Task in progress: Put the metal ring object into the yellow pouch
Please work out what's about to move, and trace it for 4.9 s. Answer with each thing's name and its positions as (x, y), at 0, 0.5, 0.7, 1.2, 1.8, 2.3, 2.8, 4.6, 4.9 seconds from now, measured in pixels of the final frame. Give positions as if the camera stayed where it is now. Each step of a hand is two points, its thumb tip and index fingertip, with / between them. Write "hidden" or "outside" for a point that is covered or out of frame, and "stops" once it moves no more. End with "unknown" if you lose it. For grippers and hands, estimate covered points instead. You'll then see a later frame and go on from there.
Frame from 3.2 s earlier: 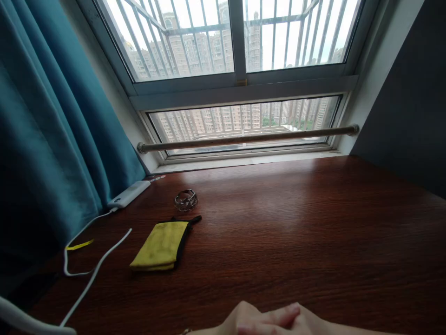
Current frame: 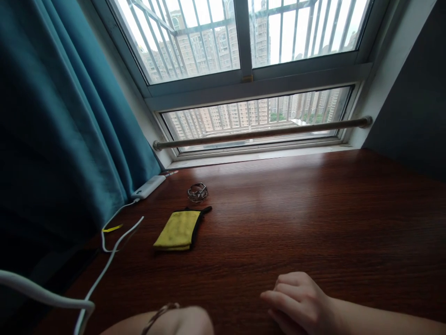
yellow cloth with black trim: (180, 229) (180, 229) (174, 227) (240, 224) (256, 213) (284, 208) (287, 207) (386, 154) (313, 206)
shiny round glass-like ring object: (198, 193) (198, 193) (198, 193) (198, 193) (198, 193) (198, 193) (198, 193) (247, 196) (251, 200)
right hand: (275, 312)/(268, 309) (275, 308)/(287, 321) (273, 308)/(284, 321) (278, 311)/(272, 309) (282, 233)/(279, 227) (293, 225)/(293, 214) (292, 215)/(288, 210) (431, 147)/(425, 147) (321, 191)/(318, 184)

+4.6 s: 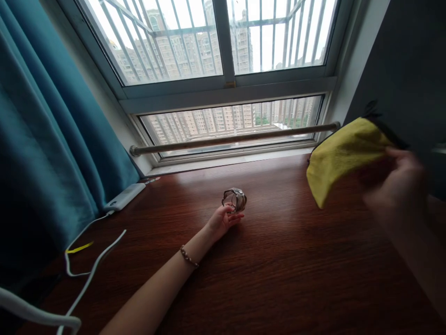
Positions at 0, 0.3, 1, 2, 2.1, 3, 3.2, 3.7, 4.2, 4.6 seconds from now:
yellow cloth with black trim: (345, 156) (293, 204) (279, 218) stops
shiny round glass-like ring object: (234, 200) (237, 203) (247, 211) (247, 218) stops
right hand: (377, 150)/(373, 149) (300, 190)/(297, 184) (257, 209)/(257, 216) (256, 213)/(256, 215) (257, 211)/(258, 215) (256, 209)/(260, 219) (254, 215)/(257, 217) stops

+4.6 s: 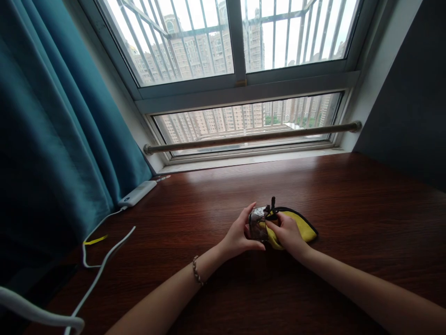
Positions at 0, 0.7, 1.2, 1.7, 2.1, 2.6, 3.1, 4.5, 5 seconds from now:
yellow cloth with black trim: (293, 227) (293, 226) (292, 228) (290, 227) (287, 226) (288, 224) (285, 226) (279, 223) (273, 236)
shiny round glass-like ring object: (258, 224) (256, 223) (258, 227) (257, 224) (244, 208) (253, 221) (261, 236) hidden (254, 225)
left hand: (264, 247)/(257, 206) (260, 234)/(256, 208) (262, 247)/(262, 221) (255, 227)/(262, 218) (248, 216)/(241, 199) (263, 242)/(250, 204) (268, 261)/(263, 217) (264, 261)/(247, 214) (264, 254)/(247, 208)
right hand: (265, 220)/(266, 218) (264, 221)/(267, 221) (263, 224)/(264, 222) (262, 223)/(263, 220) (270, 213)/(269, 215) (268, 219)/(263, 218) (267, 218)/(266, 224) (258, 245)/(245, 227) (266, 216)/(257, 224)

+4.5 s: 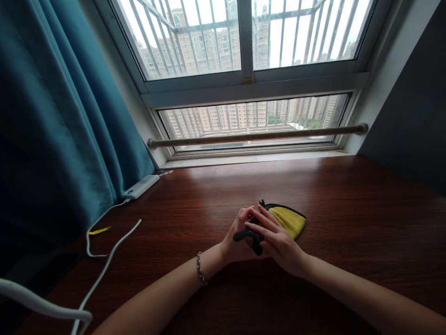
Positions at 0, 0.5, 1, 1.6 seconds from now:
yellow cloth with black trim: (282, 221) (276, 234) (275, 230) (295, 228)
shiny round glass-like ring object: hidden (257, 223) (254, 212) (253, 221)
left hand: (265, 258)/(251, 211) (266, 251)/(250, 206) (249, 214)/(249, 196) (246, 208)/(260, 216)
right hand: (261, 242)/(248, 224) (269, 214)/(260, 221) (273, 208)/(268, 213) (269, 215)/(264, 201)

